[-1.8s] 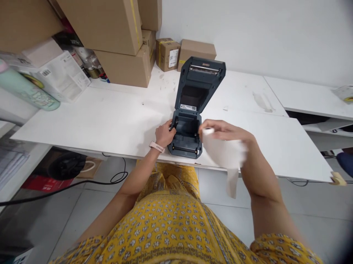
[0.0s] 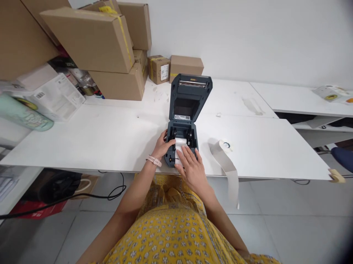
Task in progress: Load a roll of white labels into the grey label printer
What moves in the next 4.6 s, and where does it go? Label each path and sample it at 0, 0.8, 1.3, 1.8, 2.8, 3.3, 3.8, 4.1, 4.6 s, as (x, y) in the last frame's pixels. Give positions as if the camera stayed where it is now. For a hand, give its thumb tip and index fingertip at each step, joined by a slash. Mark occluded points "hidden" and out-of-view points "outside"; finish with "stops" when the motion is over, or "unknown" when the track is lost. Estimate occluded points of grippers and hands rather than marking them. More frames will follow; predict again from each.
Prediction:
grey label printer: (184, 125) (184, 123) (186, 126) (187, 128) (184, 142) (184, 141) (185, 143) stops
left hand: (176, 140)/(171, 129) (177, 139)/(170, 129) (193, 174)/(192, 157) (177, 166)/(182, 164) (168, 162)/(166, 149) (176, 152)/(167, 139) (184, 175)/(182, 176) (183, 169)/(180, 171) (188, 177)/(185, 192)
right hand: (177, 164)/(175, 150) (174, 170)/(173, 154) (229, 91)/(221, 82) (215, 93)/(202, 88) (195, 168)/(189, 156) (195, 167)/(188, 157) (194, 166)/(189, 157) (193, 166)/(188, 157) (198, 169)/(197, 156)

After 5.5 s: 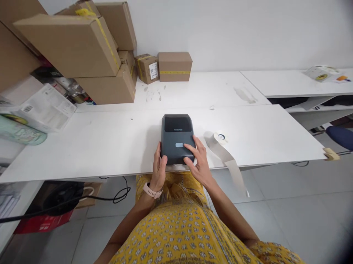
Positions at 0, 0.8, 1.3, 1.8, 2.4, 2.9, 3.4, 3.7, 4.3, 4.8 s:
grey label printer: (178, 139) (177, 123) (178, 121) stops
small white label roll: (177, 139) (177, 139) (177, 138) (178, 140) (212, 116) (206, 127) stops
large white label roll: (219, 139) (219, 139) (219, 139) (219, 139) (219, 139) (224, 138) (226, 129) (178, 131) (174, 135) (175, 134)
left hand: (164, 154)/(160, 141) (168, 131)/(164, 124) (171, 130)/(160, 120) (166, 131)/(158, 118) (167, 130)/(159, 118) (166, 131)/(156, 117) (166, 130)/(156, 118) (166, 130)/(162, 119) (165, 130)/(169, 124) (166, 130)/(169, 123)
right hand: (185, 156)/(184, 144) (190, 80)/(199, 61) (179, 125)/(175, 125) (179, 141)/(169, 138) (209, 121)/(209, 113) (228, 140)/(223, 129) (206, 143)/(202, 133) (179, 140)/(175, 125) (175, 141)/(171, 126) (170, 167)/(167, 152)

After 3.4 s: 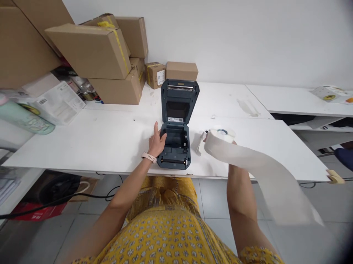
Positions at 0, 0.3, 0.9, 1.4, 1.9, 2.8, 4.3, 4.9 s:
grey label printer: (176, 125) (176, 123) (176, 125) (176, 125) (176, 125) (175, 127) (175, 144) (173, 143)
large white label roll: (220, 139) (175, 136) (172, 140) (172, 139) (173, 139) (174, 139) hidden hidden
left hand: (165, 135)/(156, 122) (164, 134)/(162, 124) (163, 134)/(168, 128) (164, 134)/(168, 128) (171, 140)/(168, 129) (169, 165)/(156, 145) (170, 172)/(171, 178) (167, 172)/(158, 188)
right hand: (201, 151)/(199, 140) (175, 145)/(173, 130) (172, 146)/(170, 131) (163, 170)/(163, 155) (162, 173)/(162, 159) (202, 79)/(189, 77) (186, 163)/(177, 155) (173, 157)/(173, 150)

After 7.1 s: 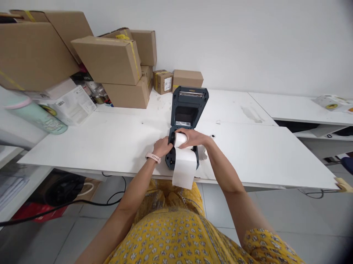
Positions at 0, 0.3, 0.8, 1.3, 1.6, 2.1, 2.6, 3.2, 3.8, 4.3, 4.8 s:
small white label roll: (212, 137) (212, 137) (212, 137) (211, 135) (206, 141) (179, 147) stops
large white label roll: (181, 139) (237, 145) (227, 148) stops
left hand: (169, 144)/(170, 142) (169, 144)/(170, 141) (169, 144)/(171, 141) (170, 144)/(171, 140) (170, 144)/(171, 139) (170, 144)/(171, 139) (170, 144)/(171, 139) (173, 142)/(170, 131) (173, 142)/(170, 130) (180, 151)/(183, 145) (182, 158)/(186, 152)
right hand: (179, 148)/(174, 132) (229, 153)/(232, 130) (239, 144)/(242, 130) (210, 141)/(208, 137) (208, 146)/(200, 140) (180, 152)/(176, 143) (181, 148)/(180, 147) (177, 156)/(179, 151) (177, 157)/(180, 147) (177, 157)/(180, 135) (178, 162)/(178, 139)

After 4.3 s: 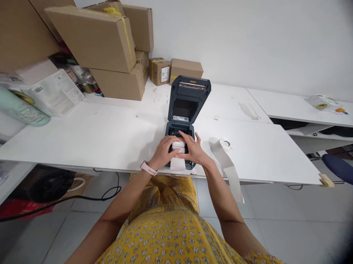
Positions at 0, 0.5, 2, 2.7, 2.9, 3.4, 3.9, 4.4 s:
grey label printer: (183, 123) (183, 123) (183, 123) (183, 123) (183, 123) (183, 127) (179, 142) (178, 144)
left hand: (177, 149)/(181, 142) (179, 155)/(183, 149) (174, 167)/(183, 166) (178, 168)/(185, 166) (178, 169)/(185, 168) (174, 171)/(182, 172) (168, 170)/(167, 158) (174, 153)/(169, 142)
right hand: (174, 155)/(177, 131) (174, 160)/(175, 136) (176, 141)/(176, 134) (178, 137)/(178, 135) (211, 101)/(214, 91) (215, 93)/(202, 91) (191, 156)/(193, 148) (188, 154)/(198, 140)

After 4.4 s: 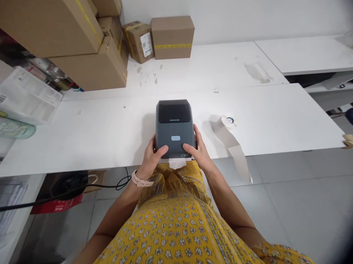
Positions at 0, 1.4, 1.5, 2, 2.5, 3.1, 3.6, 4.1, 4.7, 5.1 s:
grey label printer: (175, 130) (174, 128) (175, 128) (175, 113) (175, 106) stops
small white label roll: (174, 132) (174, 132) (174, 132) (174, 132) (173, 130) (205, 121) (203, 128) (207, 125) (208, 124) hidden
large white label roll: (227, 123) (227, 123) (227, 123) (227, 123) (227, 123) (227, 123) (227, 123) (227, 123) (229, 124) (204, 124)
left hand: (167, 144)/(162, 131) (148, 153)/(154, 155) (148, 150)/(151, 139) (159, 118)/(151, 106) (164, 127)/(158, 113) (158, 128)/(156, 112) stops
right hand: (183, 143)/(194, 123) (172, 148)/(171, 142) (182, 149)/(177, 136) (197, 93)/(211, 62) (170, 125)/(170, 128) (205, 129)/(196, 113) (201, 131)/(200, 122) (203, 136)/(213, 118) (220, 131)/(221, 116) unknown

